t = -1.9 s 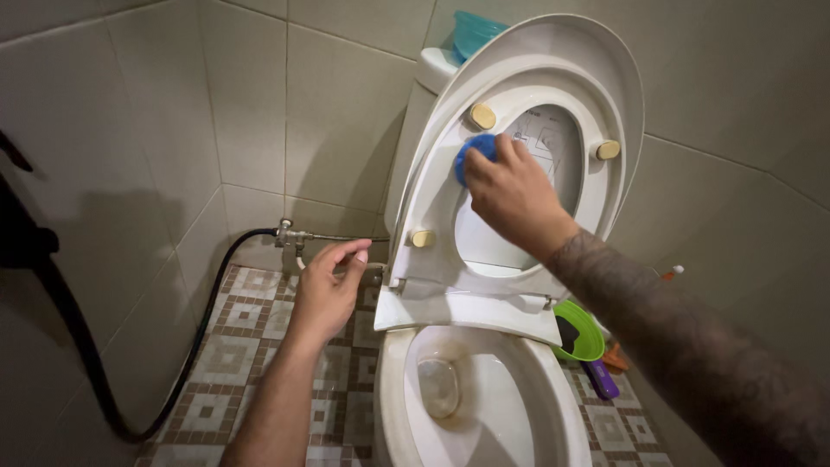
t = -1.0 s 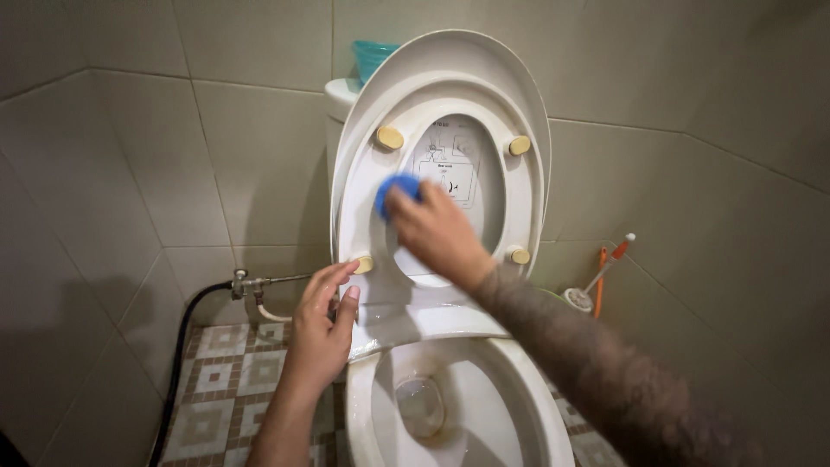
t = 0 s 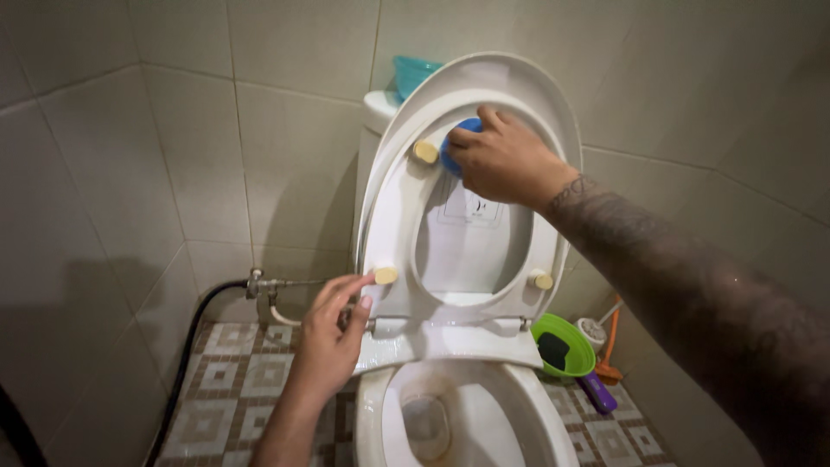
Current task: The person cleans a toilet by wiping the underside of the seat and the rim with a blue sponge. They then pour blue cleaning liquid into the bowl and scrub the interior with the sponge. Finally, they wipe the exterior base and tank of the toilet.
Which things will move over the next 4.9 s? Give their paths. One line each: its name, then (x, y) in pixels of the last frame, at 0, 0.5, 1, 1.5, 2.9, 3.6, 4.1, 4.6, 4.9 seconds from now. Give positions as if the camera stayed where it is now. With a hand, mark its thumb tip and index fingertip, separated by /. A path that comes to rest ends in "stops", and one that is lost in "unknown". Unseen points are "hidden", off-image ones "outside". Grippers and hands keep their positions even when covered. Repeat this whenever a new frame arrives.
blue scrubbing sponge: (463, 144) (460, 140) (517, 160) (517, 134) (547, 222) (547, 252) (575, 229) (569, 261) (572, 192)
left hand: (367, 298)/(372, 279) (366, 297)/(371, 278) (364, 295)/(370, 274) (359, 295)/(362, 276) (503, 240)/(506, 223) (500, 268)/(505, 254) (490, 285)/(490, 271) stops
right hand: (468, 173)/(457, 155) (460, 174)/(455, 154) (506, 174)/(518, 146) (495, 161)/(508, 127) (528, 230)/(543, 207) (527, 262)/(542, 240) (551, 243)/(575, 218) (551, 272)/(568, 248) (552, 211)/(566, 182)

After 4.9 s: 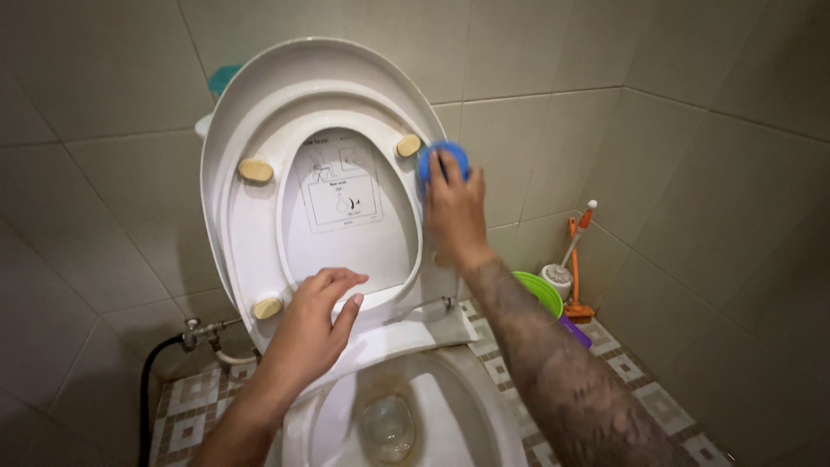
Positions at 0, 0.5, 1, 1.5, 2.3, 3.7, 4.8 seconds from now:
blue scrubbing sponge: (442, 165) (459, 227) (395, 110) (439, 198) (458, 218) (410, 312) (278, 364)
left hand: (358, 298)/(364, 280) (359, 302)/(363, 285) (341, 300)/(346, 281) (353, 298)/(359, 280) (379, 283)/(388, 267) (324, 378)/(331, 359) (244, 363)/(249, 345)
right hand: (430, 189)/(433, 156) (446, 247)/(453, 217) (390, 136)/(380, 102) (434, 225)/(429, 189) (452, 240)/(454, 210) (417, 334)/(407, 315) (289, 396)/(271, 369)

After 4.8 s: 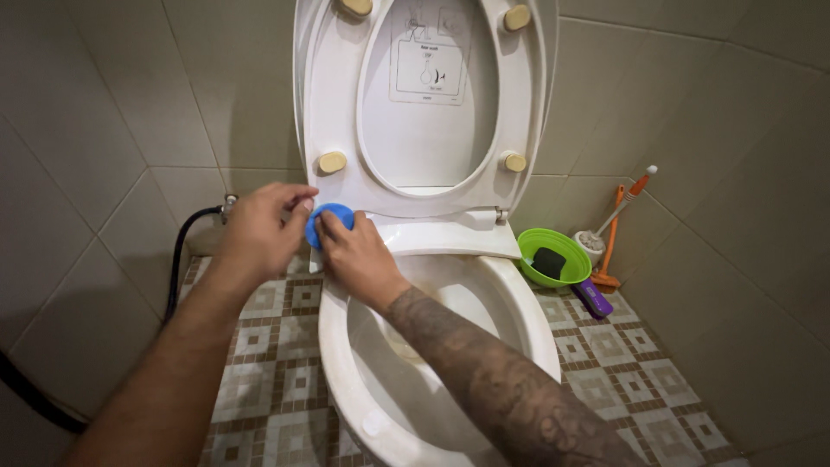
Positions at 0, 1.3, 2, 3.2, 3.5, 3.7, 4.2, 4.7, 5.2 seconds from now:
blue scrubbing sponge: (331, 226) (366, 251) (482, 244) (499, 241) (502, 239) (436, 241) (320, 270) (321, 320) (336, 307)
left hand: (308, 205)/(312, 192) (286, 214)/(290, 204) (307, 216)/(311, 204) (348, 242)/(356, 230) (336, 236)/(342, 225) (320, 228)/(325, 216) (311, 215)/(315, 205) (301, 221)/(307, 213) (296, 239)/(300, 238)
right hand: (336, 259)/(324, 229) (374, 271)/(366, 262) (478, 263)/(478, 251) (500, 252)/(498, 236) (501, 250)/(503, 242) (435, 259)/(430, 246) (327, 296)/(312, 276) (332, 338)/(314, 321) (342, 337)/(327, 315)

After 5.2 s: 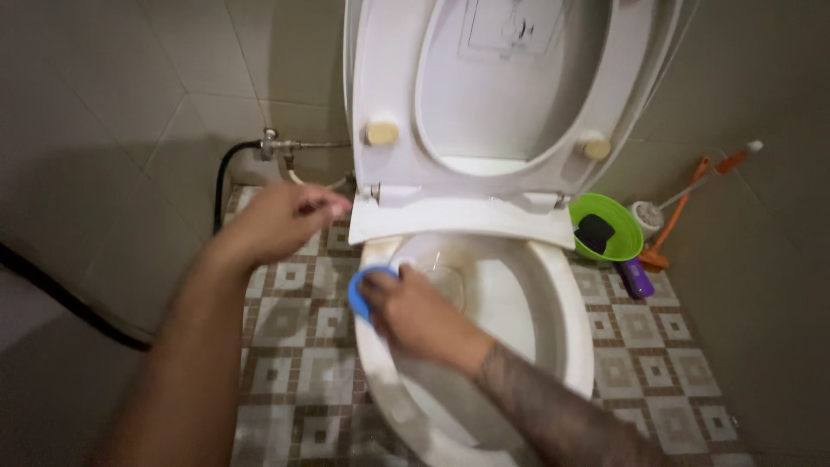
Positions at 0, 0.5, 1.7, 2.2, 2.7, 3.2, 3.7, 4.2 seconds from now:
blue scrubbing sponge: (372, 292) (393, 403) outside outside (473, 277) (403, 399) (385, 275) (387, 273)
left hand: (336, 215)/(339, 210) (298, 315)/(302, 298) (291, 170)/(301, 178) (275, 245)/(286, 253) (276, 391)/(283, 374) (302, 414)/(309, 398) (298, 420)/(304, 401) (277, 428)/(282, 414)
right hand: (376, 324)/(363, 300) (410, 442)/(404, 412) outside outside (465, 285)/(470, 242) (390, 435)/(394, 393) (370, 290)/(372, 262) (371, 292)/(378, 265)

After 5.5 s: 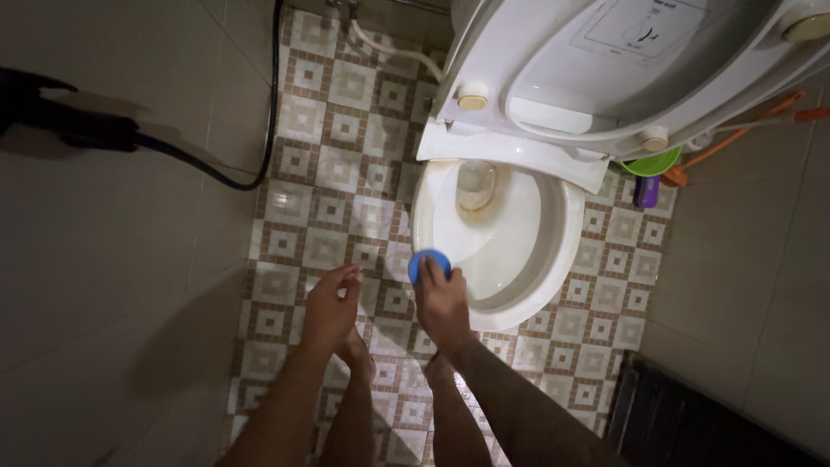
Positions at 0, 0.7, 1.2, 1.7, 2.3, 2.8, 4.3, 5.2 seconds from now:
blue scrubbing sponge: (429, 269) (439, 297) (438, 292) (572, 263) (579, 233) (587, 214) (489, 324) (432, 188)
left hand: (357, 278)/(359, 266) (390, 289)/(392, 275) (407, 291)/(409, 277) (445, 292)/(443, 280) (475, 281)/(473, 268) (479, 284)/(475, 271) (421, 299)/(419, 286) (361, 312)/(361, 296)
right hand: (419, 283)/(423, 263) (436, 315)/(434, 288) (438, 301)/(446, 293) (559, 275)/(564, 259) (565, 245)/(573, 225) (566, 225)/(577, 207) (486, 352)/(488, 326) (433, 211)/(423, 193)

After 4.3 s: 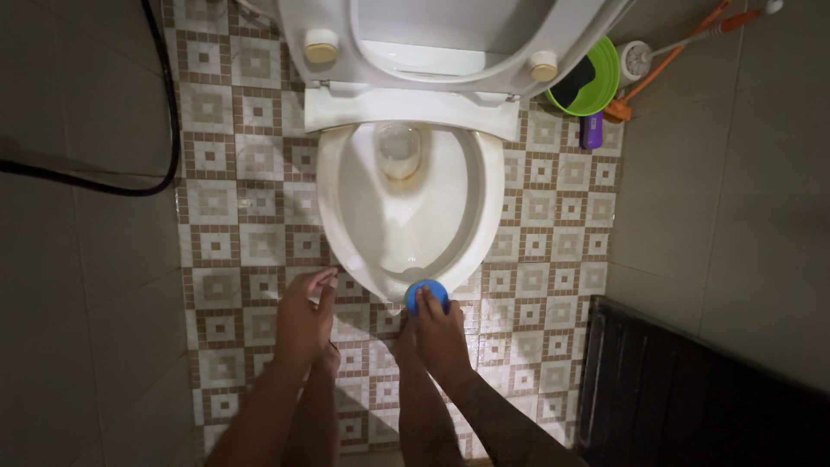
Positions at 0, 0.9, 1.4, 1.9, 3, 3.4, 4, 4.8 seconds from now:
blue scrubbing sponge: (427, 298) (326, 165) (314, 202) (332, 250) outside hidden hidden hidden
left hand: (333, 286)/(331, 272) (271, 310)/(271, 293) (263, 319)/(265, 306) (259, 292)/(262, 275) (366, 155)/(348, 114) outside (433, 43)/outside unknown
right hand: (423, 328)/(421, 301) (335, 190)/(320, 173) (322, 224)/(307, 204) (336, 280)/(322, 251) outside unknown

